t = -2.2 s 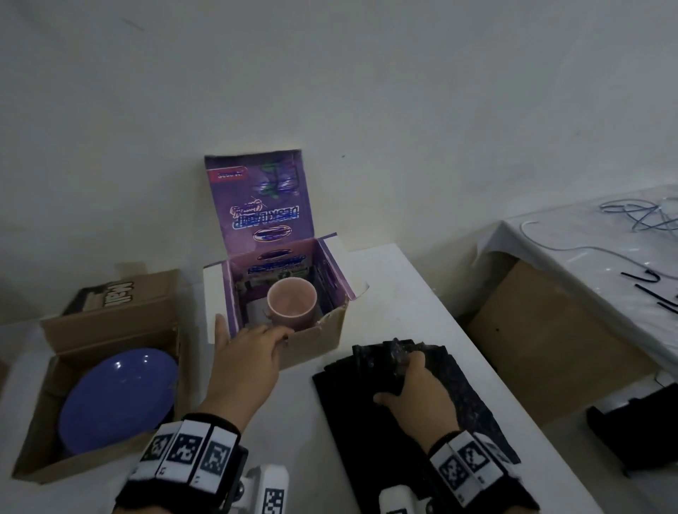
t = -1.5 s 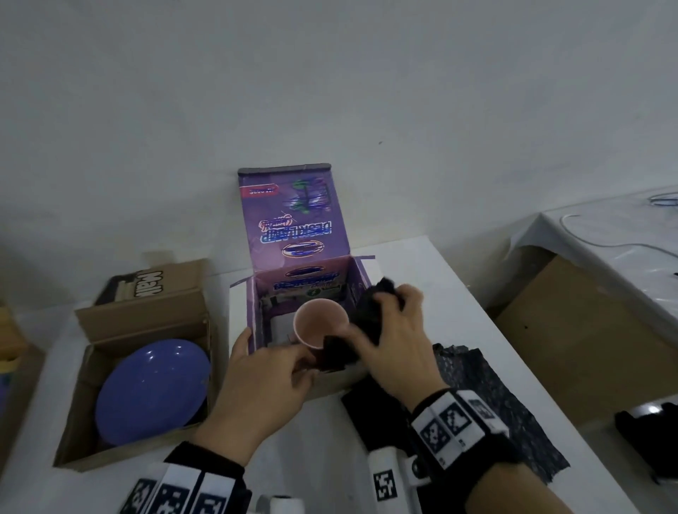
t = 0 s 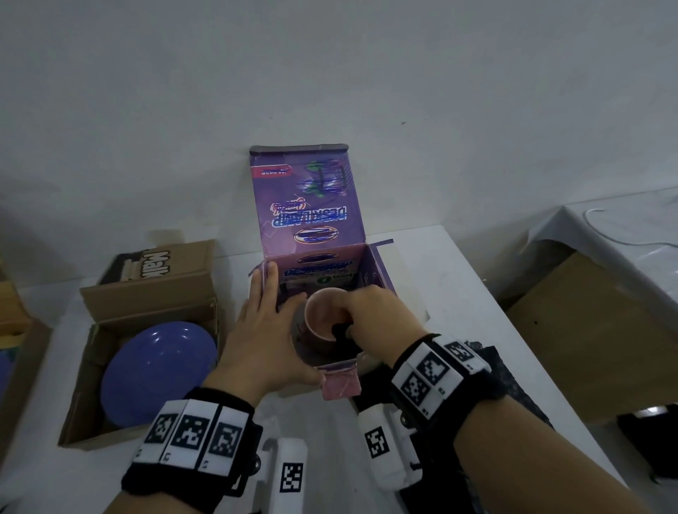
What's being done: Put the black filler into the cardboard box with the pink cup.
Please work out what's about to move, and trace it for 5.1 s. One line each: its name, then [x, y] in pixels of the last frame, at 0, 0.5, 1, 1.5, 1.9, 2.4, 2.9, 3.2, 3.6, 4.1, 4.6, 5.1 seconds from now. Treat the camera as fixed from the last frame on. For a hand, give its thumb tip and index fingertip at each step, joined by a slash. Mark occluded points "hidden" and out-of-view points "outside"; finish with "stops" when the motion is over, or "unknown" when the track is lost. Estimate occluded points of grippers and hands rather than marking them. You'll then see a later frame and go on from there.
purple cardboard box: [320, 302] [324, 304] [329, 300] [327, 303] [320, 302] [315, 296] [324, 298] [325, 300] [323, 303] [324, 319] stops
black filler sheet: [342, 334] [364, 341] [364, 341] [364, 341] hidden hidden hidden hidden hidden hidden hidden hidden
black filler sheet: [482, 382] [482, 382] [457, 386] [465, 295] [384, 296] [309, 272] [286, 336] [288, 341] [295, 364] stops
black filler sheet: hidden hidden hidden [474, 387] [474, 387] [474, 387] [474, 387] [474, 387] [474, 387] [474, 387] [443, 387] [386, 266]
left hand: [327, 375]/[309, 287] [341, 366]/[308, 282] [280, 332]/[279, 276] [279, 330]/[279, 274] [278, 329]/[277, 272] [270, 293]/[277, 264] [265, 299]/[270, 266] [266, 299]/[269, 269] [271, 297]/[268, 269] [266, 305]/[267, 273] stops
right hand: [346, 324]/[337, 305] [379, 302]/[386, 306] [434, 415]/[462, 392] [501, 279]/[502, 241] [363, 334]/[385, 271] [322, 311]/[316, 287] [284, 345]/[291, 360] [288, 343]/[286, 352] [343, 293]/[341, 286] [408, 299]/[404, 320] [432, 428]/[446, 399] [399, 285]/[383, 253]

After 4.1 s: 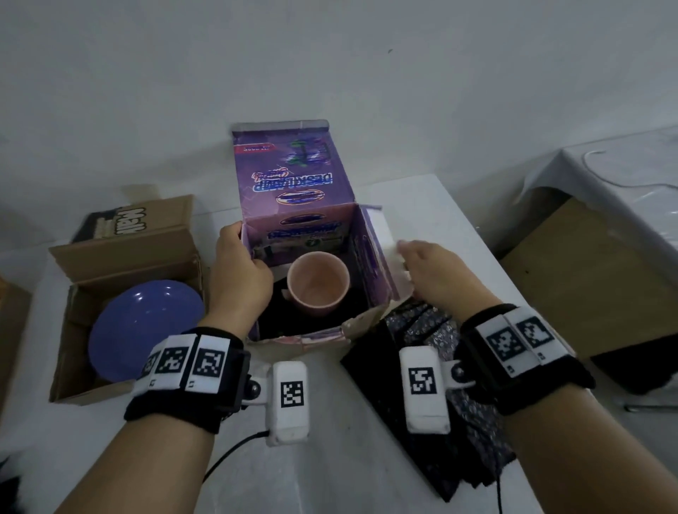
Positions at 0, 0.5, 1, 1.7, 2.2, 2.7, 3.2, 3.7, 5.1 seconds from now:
black filler sheet: [429, 339] [432, 329] [371, 207] [335, 246] [328, 251] [343, 256] [343, 256] hidden hidden
black filler sheet: hidden hidden [423, 381] [423, 381] [423, 381] [423, 381] [438, 342] [273, 160] [289, 243]
left hand: [250, 258]/[249, 225] [253, 258]/[249, 227] [250, 261]/[251, 226] [249, 255]/[244, 205] [247, 255]/[242, 207] [246, 255]/[237, 209] [246, 252]/[242, 212] [245, 232]/[246, 214] [302, 253]/[307, 258]
right hand: [398, 245]/[394, 267] [421, 370]/[436, 343] [386, 230]/[370, 198] [305, 254]/[327, 258] [294, 229]/[313, 252] [391, 286]/[423, 308] [449, 300]/[450, 295] [312, 259]/[301, 240] [366, 238]/[357, 213]

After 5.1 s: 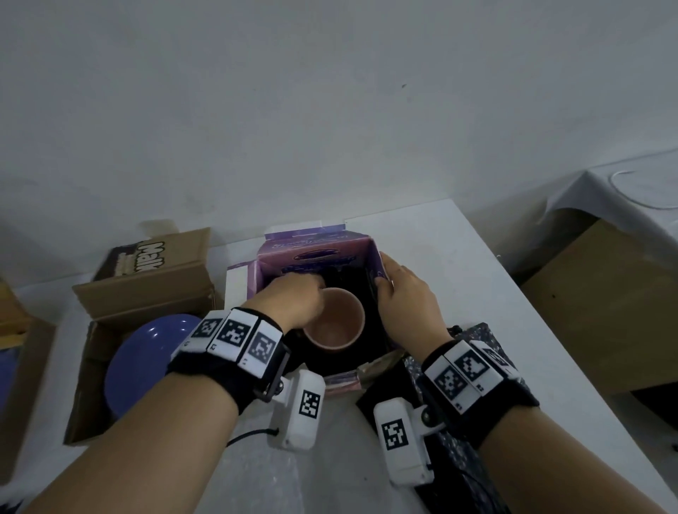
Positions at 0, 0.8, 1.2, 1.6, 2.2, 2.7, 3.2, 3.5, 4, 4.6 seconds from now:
black filler sheet: [302, 281] [289, 297] stops
black filler sheet: [450, 424] [450, 424] [472, 387] [487, 333] [342, 347] [338, 347] [345, 360] [344, 356] stops
black filler sheet: hidden hidden hidden [461, 487] [461, 487] [461, 487] [461, 487] [461, 487] [461, 487] [428, 419]
left hand: [314, 288]/[321, 292] [296, 270]/[304, 249] [269, 316]/[250, 260] [266, 314]/[265, 260] [260, 299]/[259, 262] [269, 305]/[258, 263] [395, 343]/[372, 350] [385, 342]/[374, 363] [352, 308]/[357, 312] [255, 288]/[251, 257]
right hand: [381, 274]/[371, 248] [423, 268]/[411, 258] [413, 390]/[435, 373] [477, 285]/[492, 296] [325, 363]/[362, 378] [336, 350]/[354, 362] [391, 290]/[388, 285] [391, 290]/[387, 286] [435, 293]/[425, 315] [447, 326]/[455, 338]

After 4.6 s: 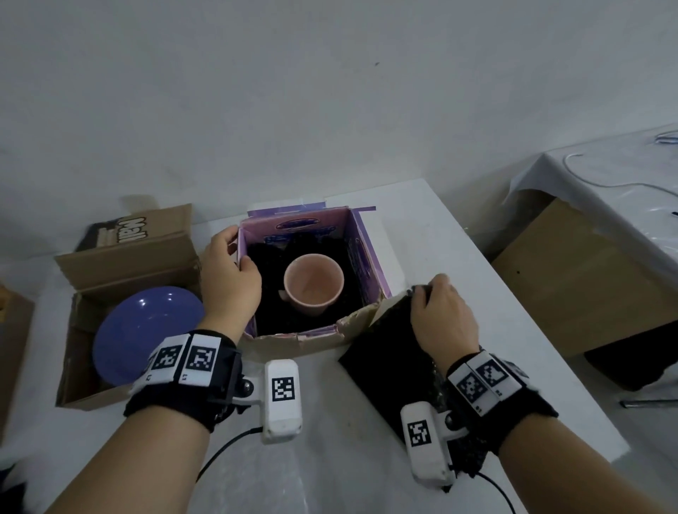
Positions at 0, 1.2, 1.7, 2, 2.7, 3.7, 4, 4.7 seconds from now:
black filler sheet: [403, 344] [322, 215] [275, 251] [286, 255] [277, 292] [271, 285] stops
black filler sheet: hidden [415, 390] [415, 390] [415, 390] [415, 390] [415, 390] [400, 372] [433, 360]
left hand: [241, 255]/[237, 226] [238, 241]/[239, 224] [282, 238]/[252, 180] [286, 276]/[282, 256] [273, 279]/[276, 272] [285, 299]/[284, 269] [267, 268]/[261, 226] [261, 264]/[250, 224]
right hand: [420, 284]/[428, 294] [359, 254]/[349, 233] [310, 256]/[305, 227] [355, 249]/[352, 229] [368, 245]/[354, 221] [368, 234]/[367, 210] [401, 297]/[401, 296] [381, 366]/[391, 335]

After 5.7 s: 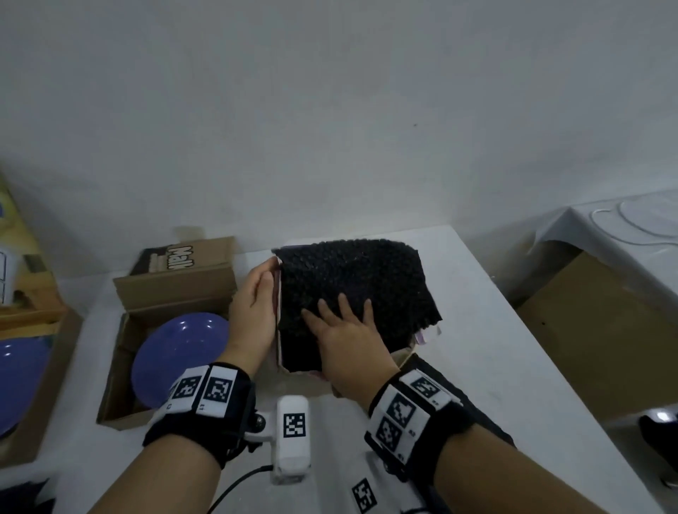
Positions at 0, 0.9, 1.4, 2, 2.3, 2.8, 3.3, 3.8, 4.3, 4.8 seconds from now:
black filler sheet: [353, 291] [369, 301] [354, 305] [343, 314] [340, 313] [341, 314] [338, 313] [338, 308] [341, 312] [341, 322]
left hand: [268, 272]/[279, 256] [380, 337]/[374, 292] [387, 312]/[384, 281] [388, 318]/[378, 294] [392, 329]/[376, 286] [387, 346]/[345, 278] [377, 315]/[355, 263] [389, 330]/[380, 292] [384, 329]/[339, 281] [340, 288]/[331, 270]
right hand: [316, 348]/[305, 302] [411, 268]/[395, 259] [398, 283]/[383, 274] [402, 283]/[384, 273] [401, 282]/[386, 273] [402, 283]/[380, 274] [402, 283]/[379, 272] [402, 284]/[383, 273] [402, 284]/[383, 274] [436, 297]/[415, 300]

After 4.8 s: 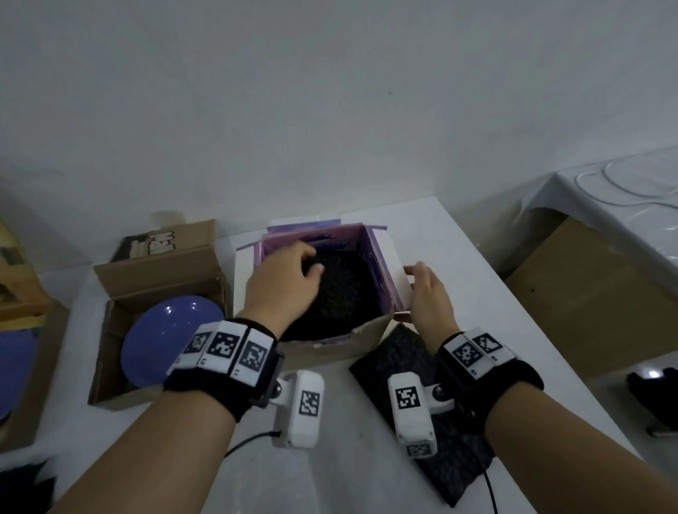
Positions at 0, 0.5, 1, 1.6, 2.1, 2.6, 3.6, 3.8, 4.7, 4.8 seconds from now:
black filler sheet: [424, 408] [431, 389] [384, 206] [320, 272] [322, 287] stops
left hand: [320, 263]/[311, 246] [270, 270]/[266, 244] [262, 262]/[262, 247] [304, 239]/[308, 225] [359, 295]/[359, 268] [372, 301]/[360, 270] [301, 303]/[306, 257] [301, 300]/[303, 255] [371, 298]/[335, 250] [369, 294]/[328, 247]
right hand: [416, 267]/[397, 271] [379, 386]/[389, 374] [369, 242]/[376, 208] [371, 246]/[360, 236] [401, 258]/[390, 259] [398, 261]/[387, 266] [375, 295]/[363, 232] [372, 292]/[364, 232] [378, 265]/[367, 232] [377, 264]/[367, 231]

